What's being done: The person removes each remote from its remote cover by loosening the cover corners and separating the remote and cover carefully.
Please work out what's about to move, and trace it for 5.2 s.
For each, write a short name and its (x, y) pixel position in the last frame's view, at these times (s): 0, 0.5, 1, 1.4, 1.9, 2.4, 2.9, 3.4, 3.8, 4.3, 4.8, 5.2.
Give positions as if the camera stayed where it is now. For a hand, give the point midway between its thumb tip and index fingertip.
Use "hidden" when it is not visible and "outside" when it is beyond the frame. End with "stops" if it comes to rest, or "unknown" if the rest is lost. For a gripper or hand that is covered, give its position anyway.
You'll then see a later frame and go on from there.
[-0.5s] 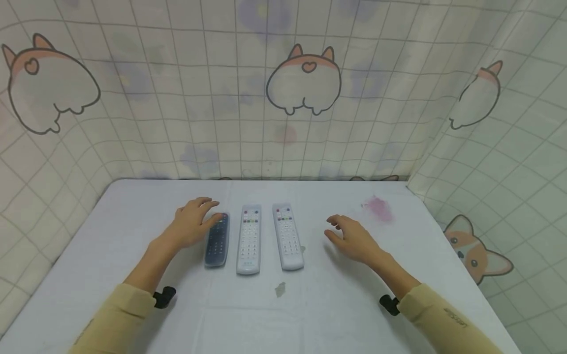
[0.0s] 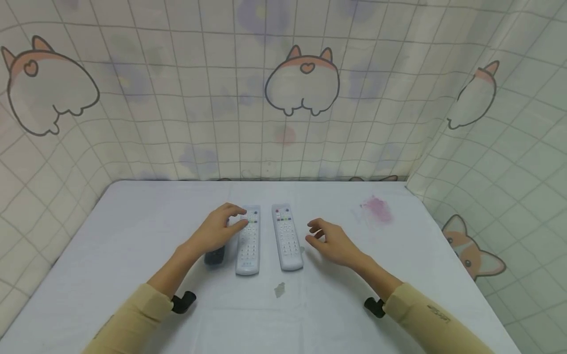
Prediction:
white remote control: (286, 237) (286, 237) (286, 237) (288, 236) (287, 232) (286, 224) (285, 217) (284, 214) (286, 214) (287, 211) (286, 209) (288, 213)
translucent silicone remote cover: (286, 237) (286, 237) (286, 237) (288, 236) (287, 232) (286, 224) (285, 217) (284, 214) (286, 214) (287, 211) (286, 209) (288, 213)
left hand: (248, 215) (268, 218) (277, 221) (277, 217) (279, 215) (278, 209) (277, 204) stops
right hand: (305, 230) (296, 228) (293, 224) (295, 225) (294, 222) (293, 214) (293, 208) (294, 203) (297, 203) (296, 203) stops

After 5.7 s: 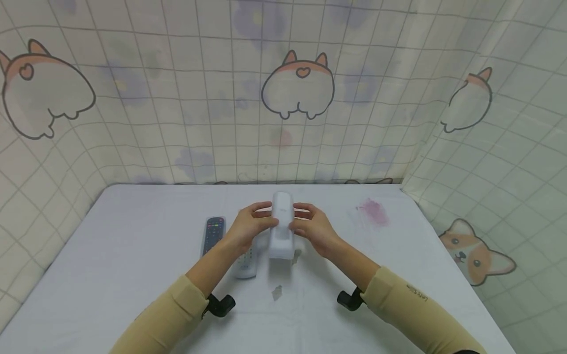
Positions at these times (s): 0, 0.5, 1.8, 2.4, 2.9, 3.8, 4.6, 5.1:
left hand: (275, 210) (276, 212) (281, 194) (281, 192) (278, 192) (276, 193) (275, 202) (273, 206)
right hand: (290, 213) (291, 213) (290, 195) (293, 192) (293, 192) (294, 197) (297, 206) (296, 210)

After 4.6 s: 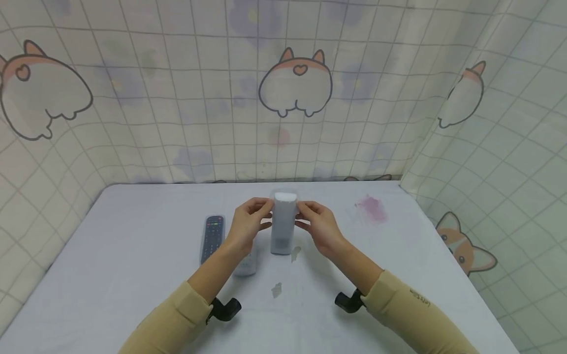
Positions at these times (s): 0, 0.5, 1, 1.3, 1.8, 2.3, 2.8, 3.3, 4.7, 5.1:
translucent silicone remote cover: (283, 225) (283, 229) (282, 233) (283, 234) stops
left hand: (273, 201) (271, 205) (270, 210) (271, 212) (270, 218) (271, 219) (271, 216) (273, 223) stops
right hand: (295, 204) (295, 209) (294, 213) (295, 215) (295, 221) (294, 223) (292, 220) (291, 221) (294, 225) (292, 226)

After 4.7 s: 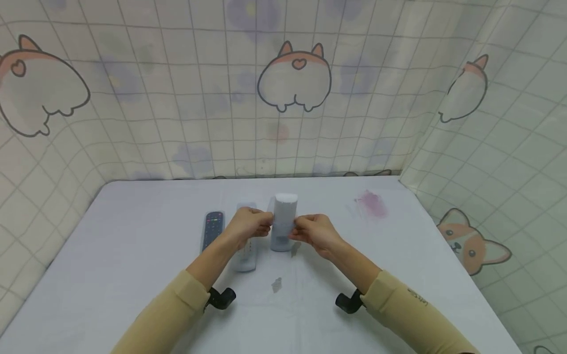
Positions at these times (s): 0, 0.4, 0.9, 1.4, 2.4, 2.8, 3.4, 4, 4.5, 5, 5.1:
left hand: (271, 217) (270, 218) (270, 221) (271, 225) (270, 230) (270, 231) (270, 231) stops
right hand: (293, 221) (292, 222) (292, 225) (291, 227) (290, 231) stops

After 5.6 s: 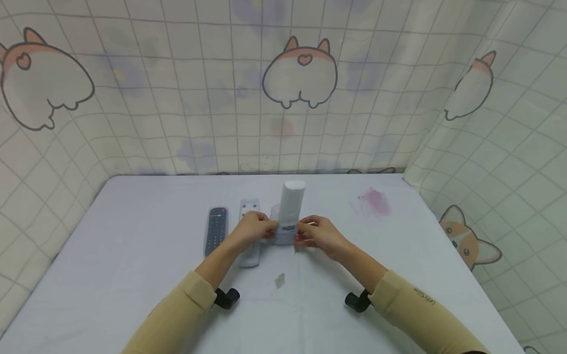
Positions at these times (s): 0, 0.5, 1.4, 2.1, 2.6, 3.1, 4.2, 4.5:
white remote control: (290, 210) (293, 208) (293, 206) (290, 207) (289, 208) (286, 210) (281, 205) (280, 204)
translucent silicone remote cover: (283, 231) (281, 224) (277, 199) (272, 202) (270, 201) (266, 204) (257, 198) (257, 197)
left hand: (274, 226) (276, 221) (267, 206) (273, 202) (271, 198) (267, 198) (255, 192) (260, 190)
right hand: (296, 222) (301, 208) (303, 205) (302, 207) (301, 208) (298, 209) stops

